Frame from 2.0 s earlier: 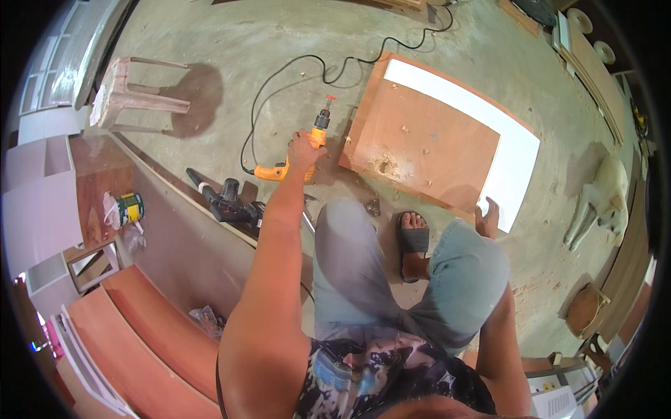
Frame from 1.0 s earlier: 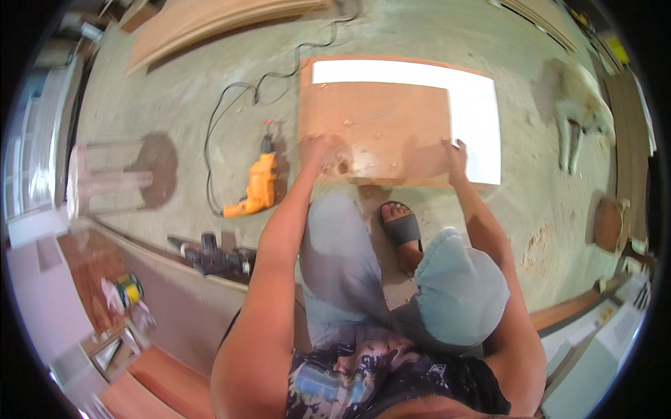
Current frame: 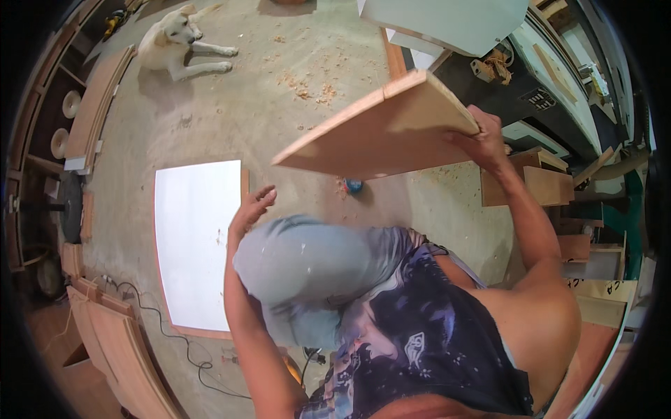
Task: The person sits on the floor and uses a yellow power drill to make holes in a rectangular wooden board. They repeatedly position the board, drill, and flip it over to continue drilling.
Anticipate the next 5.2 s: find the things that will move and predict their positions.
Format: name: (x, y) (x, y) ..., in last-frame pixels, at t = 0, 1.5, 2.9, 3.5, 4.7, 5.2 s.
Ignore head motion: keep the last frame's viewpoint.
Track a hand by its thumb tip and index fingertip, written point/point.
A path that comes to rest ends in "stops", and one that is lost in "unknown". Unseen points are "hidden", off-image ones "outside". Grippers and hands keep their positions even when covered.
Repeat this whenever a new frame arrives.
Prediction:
yellow power drill: (292, 369) (292, 369) (232, 326) (69, 323) (275, 283) (265, 289)
left hand: (268, 191)/(270, 190) (315, 357)/(307, 361) outside/(210, 396) (77, 388)/(94, 395) (248, 306)/(259, 317) (235, 321)/(248, 333)
right hand: (445, 136)/(453, 121) (337, 160)/(329, 152) (208, 390)/(220, 379) unknown

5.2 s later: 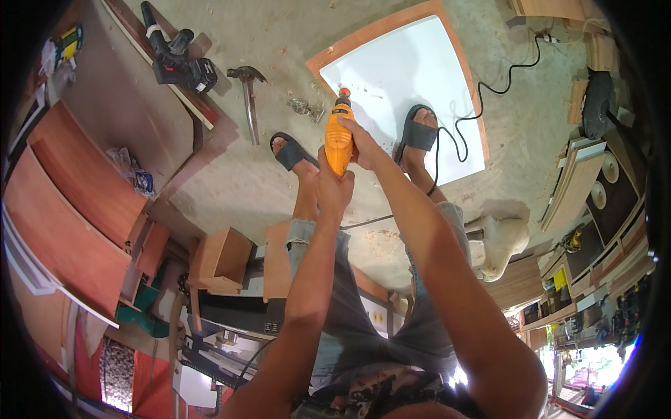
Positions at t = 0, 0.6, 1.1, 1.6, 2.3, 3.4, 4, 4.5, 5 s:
left hand: (348, 172)/(330, 148) (356, 165)/(337, 144) (354, 165)/(327, 138) (353, 168)/(325, 144) (352, 171)/(326, 148) (361, 161)/(331, 140) (364, 162)/(336, 145) (366, 162)/(339, 147) (367, 163)/(344, 149)
right hand: (338, 118)/(334, 126) (324, 143)/(327, 135) (326, 144)/(329, 138) (327, 144)/(329, 138) (323, 147)/(326, 142) (329, 144)/(331, 137) (328, 147)/(329, 139) stops

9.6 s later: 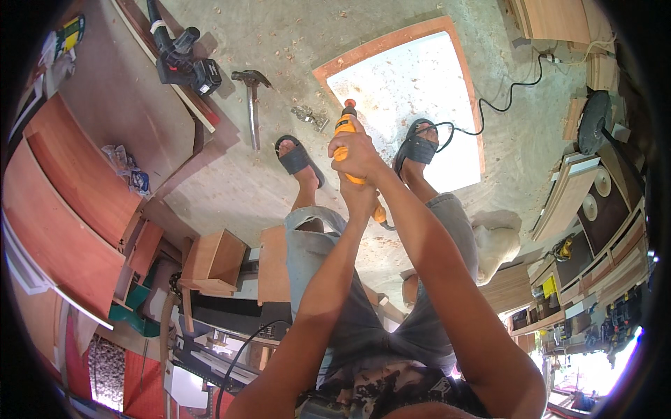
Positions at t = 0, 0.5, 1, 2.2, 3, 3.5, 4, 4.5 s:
yellow power drill: (346, 144) (347, 145) (345, 160) outside (286, 31) (285, 37) stops
metal cabinet hinge: (309, 116) (309, 116) (309, 116) (309, 116) (309, 116) (317, 126) (317, 106) (353, 102)
left hand: (374, 171)/(354, 159) (377, 172)/(356, 160) (371, 204)/(351, 182) (287, 12)/outside (296, 36)/(289, 13) (308, 121)/(320, 118) (312, 102)/(322, 92) (343, 101)/(351, 93)
right hand: (337, 164)/(336, 155) (337, 165)/(334, 157) (336, 183)/(336, 176) (296, 239)/(300, 220) (306, 278)/(328, 266) (317, 276)/(337, 268) (321, 274)/(343, 266) (315, 275)/(339, 265)

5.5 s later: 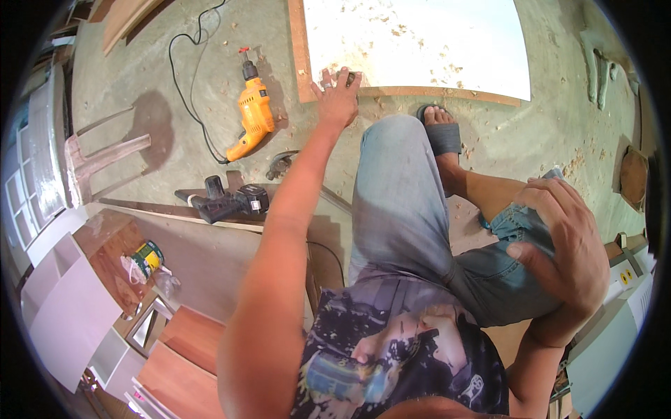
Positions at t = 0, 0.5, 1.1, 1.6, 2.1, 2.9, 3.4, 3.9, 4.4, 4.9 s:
metal cabinet hinge: (349, 80) (350, 80) (351, 77) (337, 134) (329, 160) stops
black cordless blower: (223, 201) (223, 201) (223, 201) (223, 201) (225, 197) (246, 229) (282, 188) (398, 128) (242, 148) (211, 251)
left hand: (351, 96)/(357, 74) (362, 96)/(359, 74) (359, 93)/(347, 75) (341, 141)/(327, 130) (211, 192)/(208, 200) (233, 256)/(224, 222) (258, 213)/(259, 174) (345, 141)/(369, 102) (228, 181)/(219, 145) (216, 269)/(198, 252)
right hand: (505, 256)/(531, 196) (504, 254)/(529, 191) (506, 244)/(527, 191) (509, 235)/(522, 183) (503, 197)/(507, 153) (483, 161)/(490, 125) (471, 187)/(479, 153) (431, 256)/(430, 226) (451, 226)/(459, 194) (449, 195)/(441, 154)

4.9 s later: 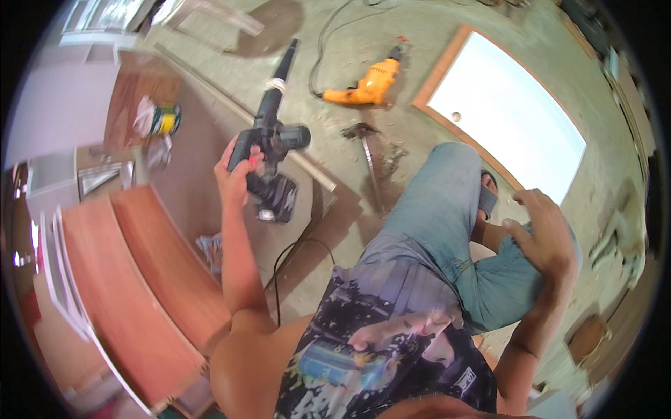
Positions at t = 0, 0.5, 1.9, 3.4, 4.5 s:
yellow power drill: (375, 83) (375, 83) (367, 85) (575, 232) (563, 230)
black cordless blower: (268, 141) (229, 184) (252, 162) stops
left hand: (252, 161)/(245, 136) (219, 183)/(210, 180) (381, 89)/(368, 61) (486, 88)/(485, 75) (431, 92)/(426, 86)
right hand: (509, 225)/(517, 196) (591, 164)/(587, 160) (563, 198)/(566, 205) (580, 251)/(577, 245) (563, 246)/(555, 247)

